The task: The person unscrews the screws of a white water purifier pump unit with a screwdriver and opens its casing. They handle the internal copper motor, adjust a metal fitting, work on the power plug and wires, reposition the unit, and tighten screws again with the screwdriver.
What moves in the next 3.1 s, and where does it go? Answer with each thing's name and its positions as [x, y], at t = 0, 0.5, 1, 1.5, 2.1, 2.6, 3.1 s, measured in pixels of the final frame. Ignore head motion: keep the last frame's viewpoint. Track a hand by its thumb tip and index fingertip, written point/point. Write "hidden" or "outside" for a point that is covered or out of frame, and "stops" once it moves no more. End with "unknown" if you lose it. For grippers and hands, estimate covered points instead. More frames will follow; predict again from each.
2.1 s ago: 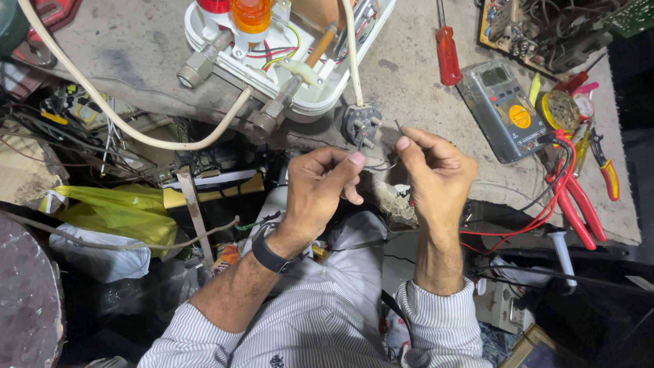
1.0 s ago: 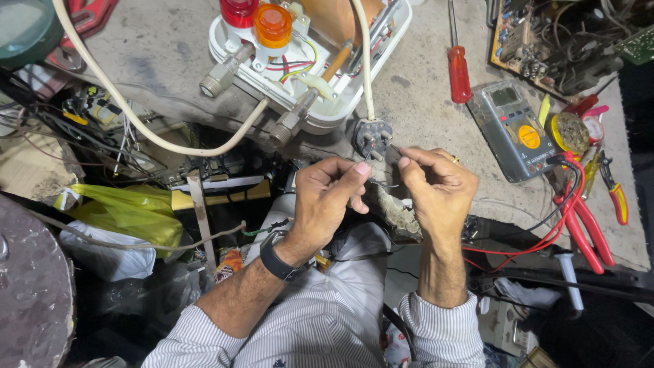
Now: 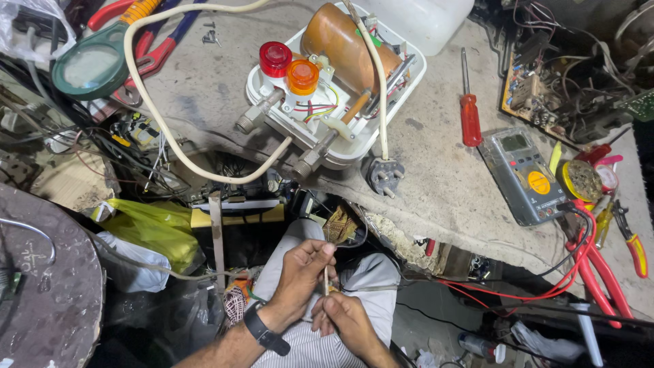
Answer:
thin grey test wire with two bare ends: [327, 284] [331, 304] [326, 305] [331, 306] [332, 302] stops
left hand: [328, 248]/[334, 252] [155, 209]/[137, 197] [79, 173]/[21, 162] [115, 191]/[88, 181] [399, 205]/[399, 179] unknown
right hand: [330, 299]/[317, 313] [342, 275]/[330, 284] [343, 278]/[331, 286] [346, 282]/[339, 280] outside/[353, 337] [507, 305]/[506, 279] [484, 160]/[486, 135]

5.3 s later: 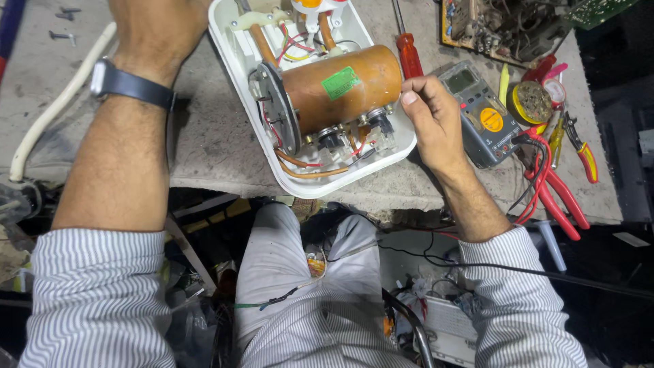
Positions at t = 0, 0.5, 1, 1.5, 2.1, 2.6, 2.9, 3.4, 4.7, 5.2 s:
white appliance unit with copper cylinder: [315, 94] [327, 106] [338, 111] [332, 106] [323, 94] [326, 83] [317, 80] [311, 81] [331, 82] [322, 86]
right hand: [408, 97]/[403, 94] [420, 110]/[415, 103] [434, 111]/[426, 103] [422, 107]/[414, 102] [405, 97]/[403, 97] [411, 108]/[418, 100] [404, 129]/[407, 119] [401, 150]/[405, 123] [423, 169]/[408, 142] [409, 172]/[404, 153]

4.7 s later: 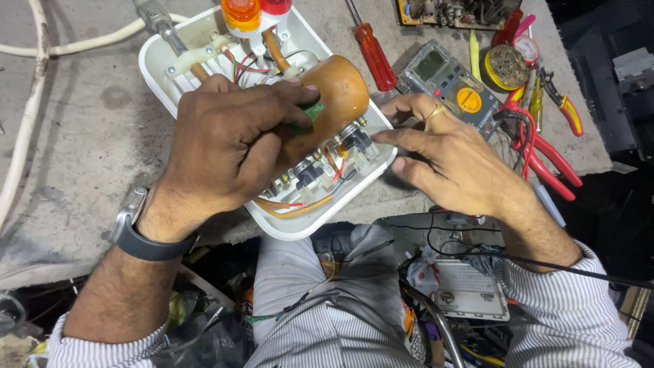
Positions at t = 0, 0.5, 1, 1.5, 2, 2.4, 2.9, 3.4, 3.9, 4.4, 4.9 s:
left hand: [270, 133]/[298, 124] [259, 132]/[292, 116] [259, 119]/[286, 106] [252, 132]/[283, 115] [251, 134]/[284, 117] [252, 134]/[286, 118] [257, 129]/[285, 119] [253, 125]/[277, 110] [304, 210]/[265, 169] [291, 198]/[263, 173] [280, 209]/[262, 174]
right hand: [402, 166]/[381, 140] [388, 173]/[379, 154] [388, 165]/[381, 143] [391, 174]/[376, 153] [382, 155]/[369, 145] [377, 161]/[359, 148] [378, 167]/[370, 154] [372, 163]/[370, 153] [364, 166]/[362, 155] [361, 176]/[357, 160] [362, 172]/[360, 154]

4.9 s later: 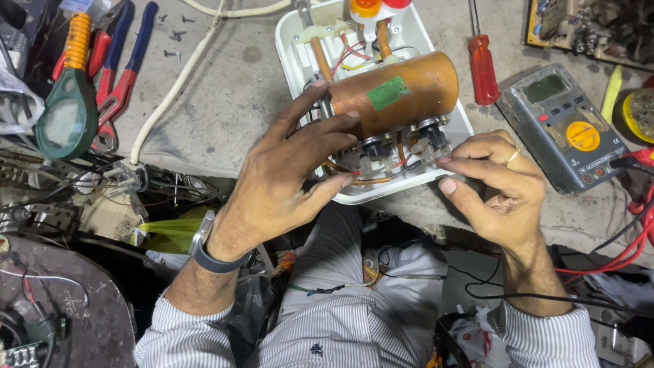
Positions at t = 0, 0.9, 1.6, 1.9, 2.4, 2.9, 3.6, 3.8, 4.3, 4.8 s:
red-handled screwdriver: [481, 56] [481, 56] [481, 56] [481, 56] [481, 56] [481, 56] [481, 56] [481, 56] [481, 56] [507, 38]
left hand: [352, 182]/[348, 144] [362, 178]/[352, 142] [367, 212]/[359, 162] [369, 210]/[359, 150] [380, 206]/[361, 139] [362, 208]/[352, 146] [364, 211]/[360, 150] [378, 198]/[383, 150] [405, 197]/[412, 180] [417, 192]/[412, 173]
right hand: [442, 180]/[446, 161] [459, 177]/[462, 154] [452, 176]/[459, 156] [450, 173]/[458, 153] [448, 175]/[458, 155] [488, 184]/[484, 158] [455, 166]/[459, 155] [455, 168]/[458, 156] [489, 127]/[487, 121] [515, 59]/[541, 36]

